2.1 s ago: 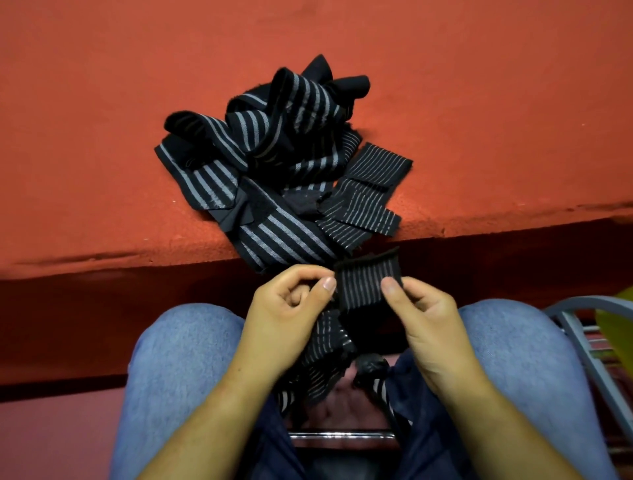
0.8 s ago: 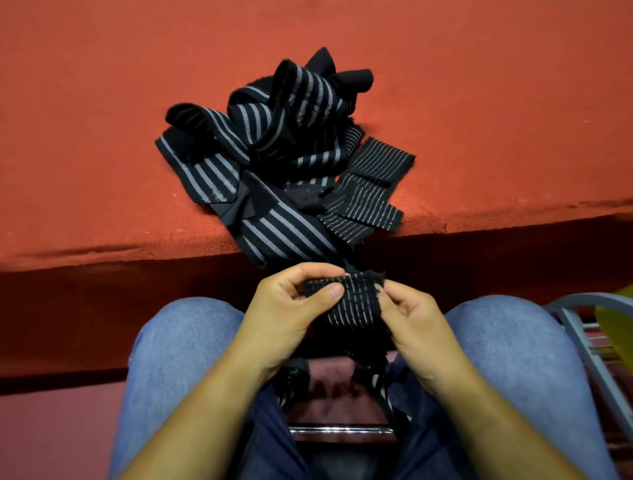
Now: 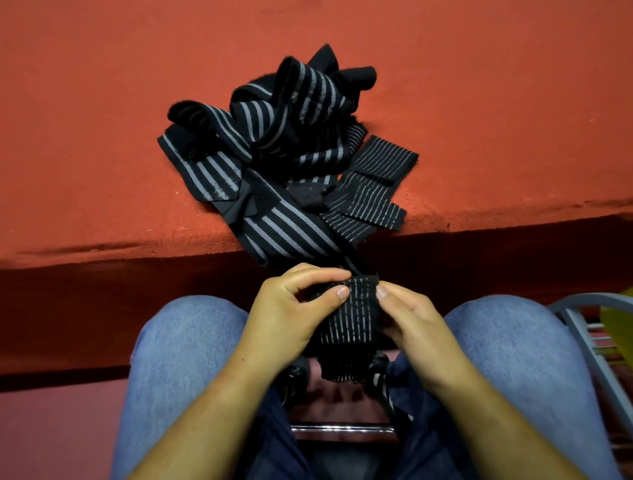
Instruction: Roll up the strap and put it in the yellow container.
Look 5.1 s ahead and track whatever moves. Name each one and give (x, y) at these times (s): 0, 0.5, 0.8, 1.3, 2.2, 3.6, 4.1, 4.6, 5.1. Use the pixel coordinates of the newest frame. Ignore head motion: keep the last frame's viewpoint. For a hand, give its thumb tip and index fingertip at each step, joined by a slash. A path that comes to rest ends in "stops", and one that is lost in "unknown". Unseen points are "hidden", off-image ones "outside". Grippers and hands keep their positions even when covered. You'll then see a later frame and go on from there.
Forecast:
black strap with thin white stripes: (349, 317) (356, 313) (354, 315) (352, 303) (366, 306) (353, 299) (363, 306) (365, 300) (363, 299)
left hand: (346, 290)/(349, 275) (336, 280)/(343, 273) (341, 288)/(346, 285) (335, 279)/(342, 287) (340, 295)/(363, 281) (333, 280)/(334, 260) (338, 293)/(346, 277) (340, 286)/(347, 262) (336, 286)/(344, 276)
right hand: (373, 288)/(346, 284) (378, 283)/(356, 279) (373, 286)/(354, 287) (369, 292)/(352, 286) (384, 286)/(360, 284) (374, 283)/(350, 294) (392, 274)/(357, 283) (383, 279)/(361, 278) (379, 277)/(359, 281)

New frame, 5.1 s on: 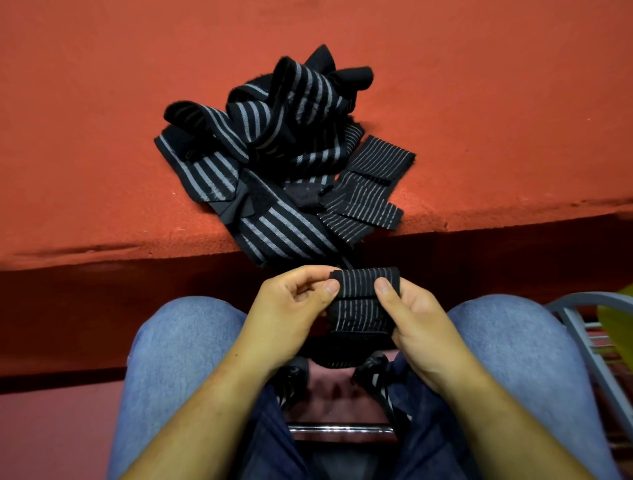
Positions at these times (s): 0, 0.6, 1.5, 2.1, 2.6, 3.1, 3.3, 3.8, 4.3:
black strap with thin white stripes: (361, 299) (362, 297) (358, 306) (360, 299) (360, 302) (356, 301) (355, 302) (355, 310) (358, 305)
left hand: (333, 286)/(342, 276) (342, 291)/(345, 279) (340, 296)/(345, 278) (341, 289)/(344, 267) (343, 291)/(347, 276) (336, 288)/(338, 270) (336, 286)/(339, 266) (337, 292)/(340, 270) (343, 297)/(342, 262)

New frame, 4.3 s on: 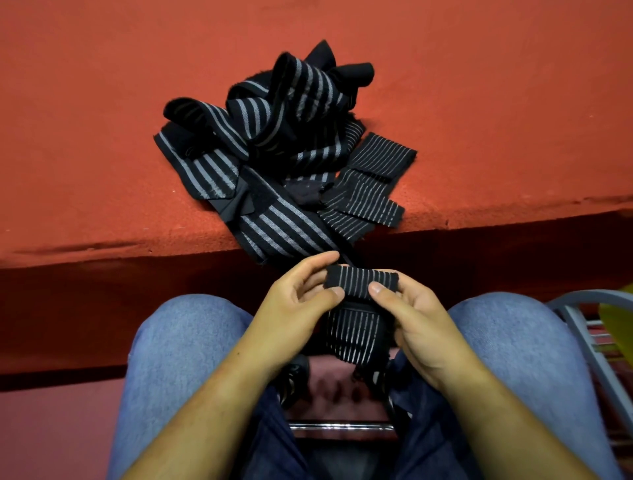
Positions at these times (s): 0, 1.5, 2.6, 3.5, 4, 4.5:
left hand: (344, 295)/(343, 259) (339, 287)/(346, 273) (350, 306)/(356, 278) (356, 291)/(349, 253) (348, 296)/(356, 282) (343, 295)/(348, 267)
right hand: (372, 285)/(357, 279) (373, 279)/(355, 275) (373, 278)/(342, 280) (374, 278)/(357, 277) (376, 276)/(356, 278) (381, 269)/(350, 277)

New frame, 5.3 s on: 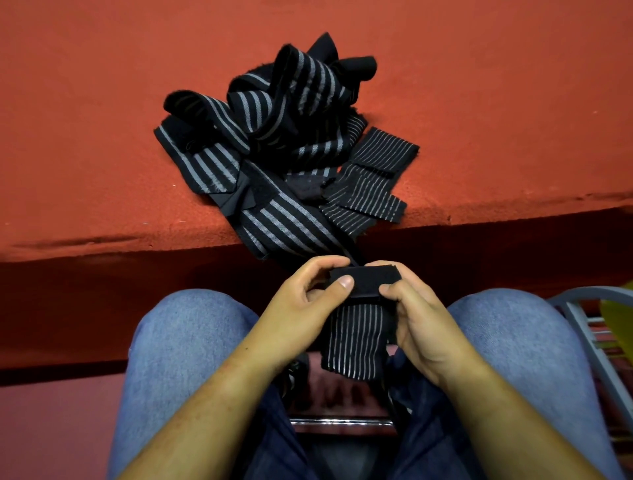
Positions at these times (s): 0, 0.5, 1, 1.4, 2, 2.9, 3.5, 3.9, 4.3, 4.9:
left hand: (348, 282)/(354, 263) (347, 286)/(341, 255) (353, 281)/(347, 251) (345, 282)/(355, 282) (336, 278)/(343, 261) (335, 293)/(350, 263) (347, 291)/(347, 261) (355, 292)/(354, 272) (358, 292)/(355, 264) (350, 298)/(355, 275)
right hand: (382, 292)/(361, 273) (366, 275)/(356, 274) (361, 280)/(354, 275) (369, 269)/(362, 272) (374, 273)/(348, 277) (382, 270)/(351, 272) (364, 284)/(356, 281) (361, 282)/(358, 279) (364, 286)/(354, 282) (378, 265)/(356, 279)

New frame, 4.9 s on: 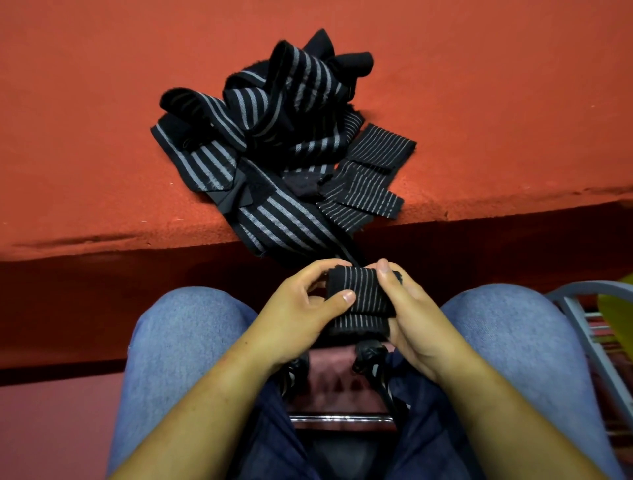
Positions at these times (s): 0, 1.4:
black strap with thin white stripes: (362, 297) (615, 214)
left hand: (349, 295)/(353, 271) (588, 231)/(582, 178)
right hand: (376, 261)/(355, 275) (617, 237)/(614, 192)

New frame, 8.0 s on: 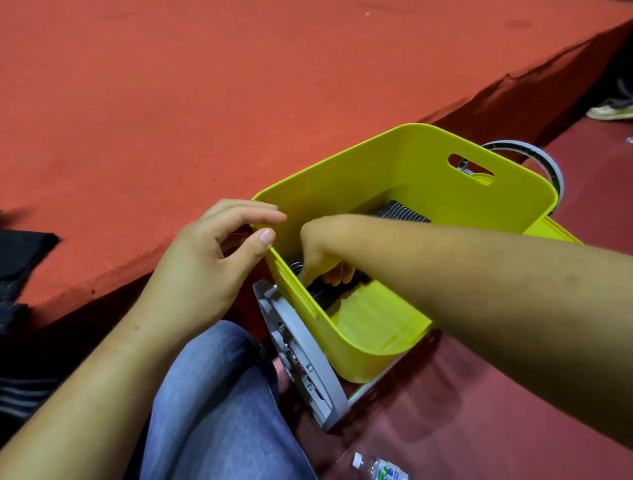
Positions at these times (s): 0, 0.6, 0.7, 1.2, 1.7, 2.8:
black strap with thin white stripes: (324, 290) (301, 276) (301, 276) hidden hidden hidden
black strap with thin white stripes: (15, 272) (15, 272) (15, 272) (15, 272) (9, 295) (11, 319)
left hand: (270, 233)/(286, 221) (167, 248)/(183, 231) (122, 269)/(134, 252) outside outside outside
right hand: (302, 282)/(325, 275) (183, 149)/(210, 158) (129, 160)/(153, 176) outside outside/(0, 265) (25, 298)/outside

